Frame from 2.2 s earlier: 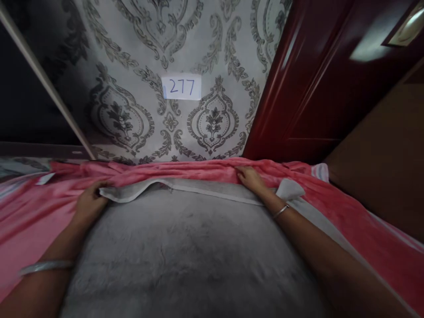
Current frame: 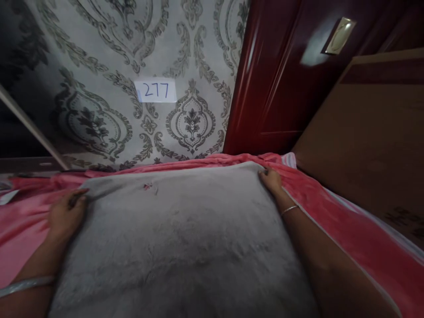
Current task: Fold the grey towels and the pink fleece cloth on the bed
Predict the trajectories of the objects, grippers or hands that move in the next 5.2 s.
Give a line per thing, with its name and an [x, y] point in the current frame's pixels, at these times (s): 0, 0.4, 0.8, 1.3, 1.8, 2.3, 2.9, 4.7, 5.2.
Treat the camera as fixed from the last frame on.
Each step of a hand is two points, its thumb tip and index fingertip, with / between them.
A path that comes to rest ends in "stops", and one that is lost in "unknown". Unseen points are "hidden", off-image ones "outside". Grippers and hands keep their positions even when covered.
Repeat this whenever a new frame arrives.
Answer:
grey towel: [182, 256] [183, 252] [198, 259] [198, 259] [198, 259] [198, 259] [198, 259] [213, 282] [218, 290]
left hand: [85, 196]/[85, 190] [92, 197]/[89, 191] [127, 198]/[131, 186] [106, 193]/[101, 186] [127, 263]/[131, 237] outside/[29, 300] outside outside unknown
right hand: [260, 171]/[261, 168] [266, 171]/[262, 165] [241, 181]/[238, 173] [253, 174]/[253, 170] [256, 227]/[252, 210] [311, 255]/[309, 233] [338, 312]/[326, 274] [402, 297]/[392, 288] [397, 300]/[389, 292]

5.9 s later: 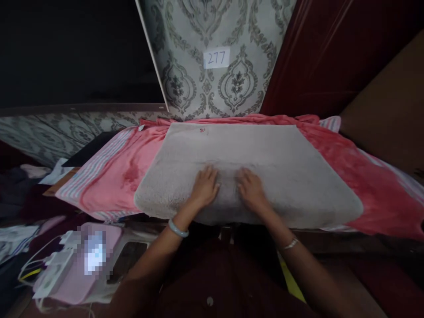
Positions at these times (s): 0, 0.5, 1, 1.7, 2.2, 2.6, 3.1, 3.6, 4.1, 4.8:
left hand: [213, 183]/[213, 170] [192, 180]/[190, 169] unknown
right hand: [243, 183]/[240, 172] [266, 185]/[265, 175] [305, 179]/[306, 172] [263, 163]/[264, 155] [315, 170]/[319, 165] [295, 160]/[299, 156] [240, 154]/[239, 147] [302, 155]/[305, 151] [289, 147]/[293, 145] [262, 140]/[263, 136]

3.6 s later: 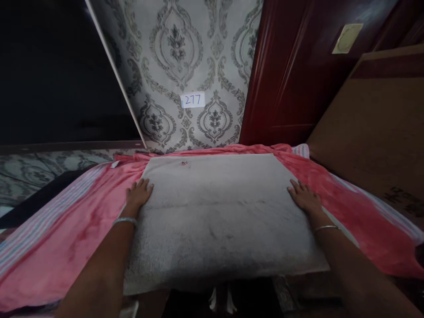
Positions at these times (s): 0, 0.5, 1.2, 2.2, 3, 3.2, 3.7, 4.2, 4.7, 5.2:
left hand: [151, 184]/[149, 179] [170, 182]/[165, 177] [188, 174]/[188, 168] [194, 173]/[195, 164] unknown
right hand: [288, 186]/[290, 181] [274, 180]/[277, 176] [248, 172]/[247, 167] [214, 176]/[212, 169] [264, 162]/[266, 158] [263, 160]/[265, 159] [214, 168]/[212, 162] [264, 160]/[267, 157] [251, 164]/[252, 162] [234, 168]/[230, 165]

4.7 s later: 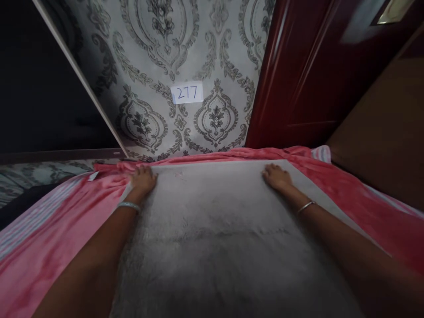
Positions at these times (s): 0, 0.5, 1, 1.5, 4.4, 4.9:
left hand: [160, 175]/[155, 169] [196, 196]/[193, 183] [195, 195]/[193, 183] [196, 195]/[193, 183] [163, 236]/[163, 217] [162, 239]/[164, 220]
right hand: [263, 172]/[262, 169] [241, 179]/[236, 174] [236, 176]/[232, 173] [237, 174]/[234, 174] unknown

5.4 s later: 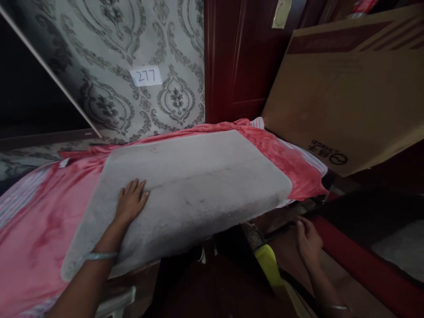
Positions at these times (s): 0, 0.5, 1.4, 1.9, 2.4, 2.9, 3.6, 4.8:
grey towel: [187, 184] [187, 184] [187, 184] [187, 184] [199, 184] [191, 182] stops
left hand: [146, 192]/[144, 182] [197, 202]/[195, 187] [108, 219]/[102, 209] [108, 219]/[100, 210] [102, 210]/[96, 207] [97, 205]/[96, 202] [97, 205]/[101, 201] [84, 209]/[87, 207]
right hand: [298, 216]/[292, 211] [196, 198]/[192, 186] [259, 175]/[261, 168] [260, 176]/[261, 169] unknown

